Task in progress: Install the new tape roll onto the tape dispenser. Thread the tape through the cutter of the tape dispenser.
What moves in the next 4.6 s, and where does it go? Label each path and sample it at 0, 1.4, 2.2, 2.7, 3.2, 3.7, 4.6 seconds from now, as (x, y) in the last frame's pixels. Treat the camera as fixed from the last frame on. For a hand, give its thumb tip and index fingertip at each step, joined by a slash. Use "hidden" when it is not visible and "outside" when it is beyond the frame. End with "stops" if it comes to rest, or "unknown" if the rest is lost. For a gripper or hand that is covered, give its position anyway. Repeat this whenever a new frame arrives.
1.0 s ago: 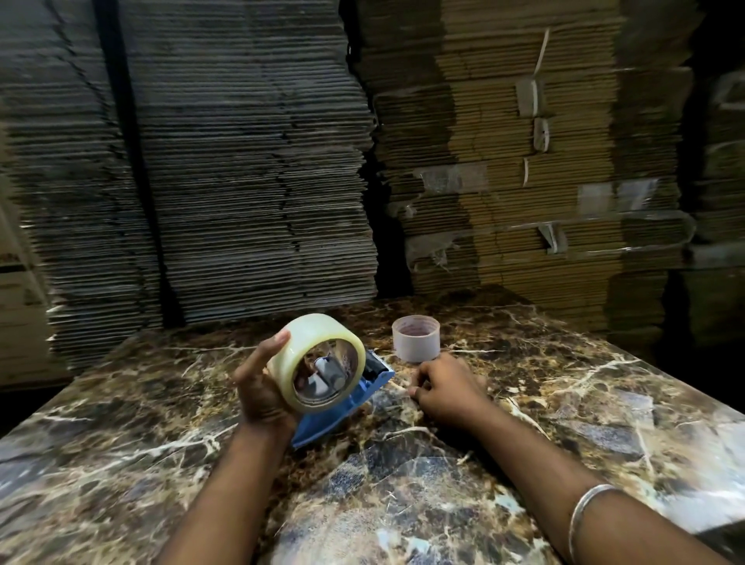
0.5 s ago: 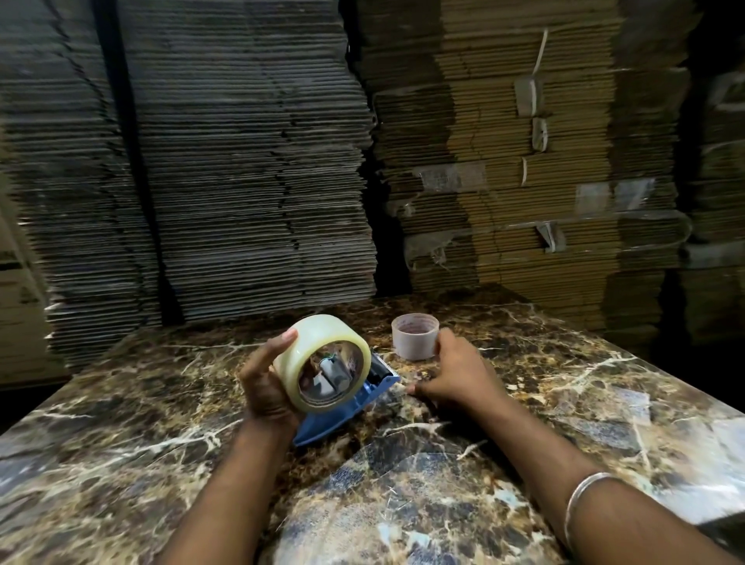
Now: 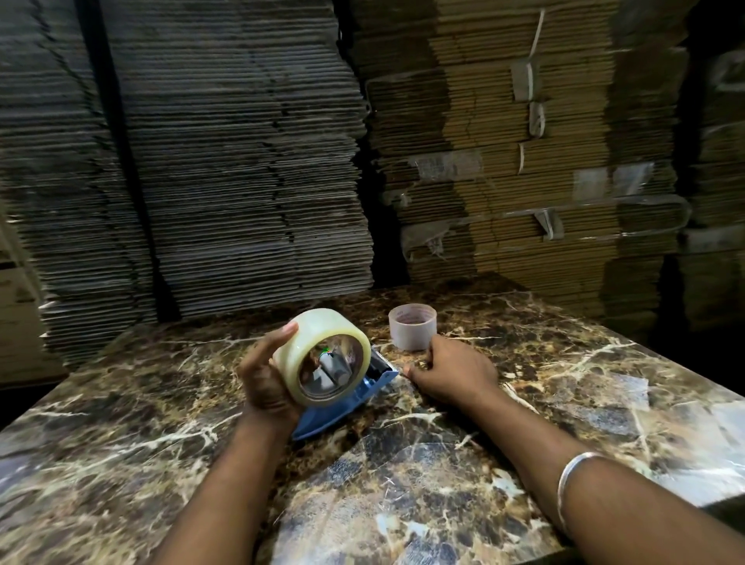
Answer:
clear tape roll: (321, 358) (370, 356) (375, 371) (369, 379) (363, 375) (357, 381) (354, 389)
blue tape dispenser: (347, 402) (376, 413) (376, 423) (372, 427) (383, 407) (386, 410) (393, 422)
left hand: (295, 329)/(325, 327) (367, 327)/(374, 346) (370, 379)/(366, 385) (367, 416)/(373, 403) (367, 357)/(366, 388) (343, 361)/(350, 365) (345, 373)/(364, 373)
right hand: (404, 367)/(428, 360) (377, 335)/(365, 340) (381, 387)/(364, 367) (371, 399)/(373, 391) (360, 418)/(363, 398) (404, 328)/(413, 359) (375, 342)/(374, 365)

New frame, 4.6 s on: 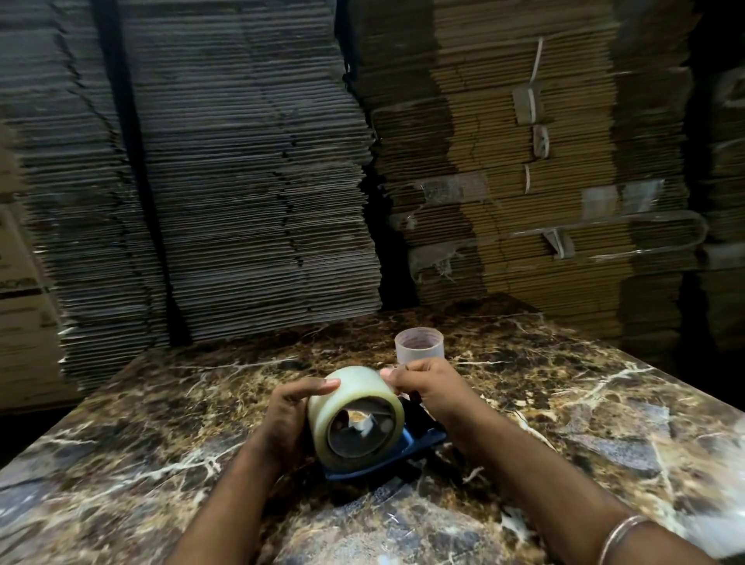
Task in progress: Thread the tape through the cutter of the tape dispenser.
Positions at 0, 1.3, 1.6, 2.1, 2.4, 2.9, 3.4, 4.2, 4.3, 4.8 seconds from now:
left hand: (346, 403)/(367, 402) (341, 379)/(341, 391) (344, 384)/(355, 398) (337, 375)/(362, 397) (344, 375)/(365, 394) (349, 377)/(358, 388) (338, 375)/(360, 389) (337, 376)/(359, 387) (337, 377)/(359, 387) (308, 366)/(331, 385)
right hand: (378, 369)/(377, 393) (422, 387)/(425, 390) (431, 390)/(437, 394) (435, 402)/(438, 408) (434, 404)/(441, 409) (422, 405)/(442, 410) (427, 415)/(444, 420) (441, 423)/(443, 417) (438, 416)/(443, 412) (407, 446)/(417, 375)

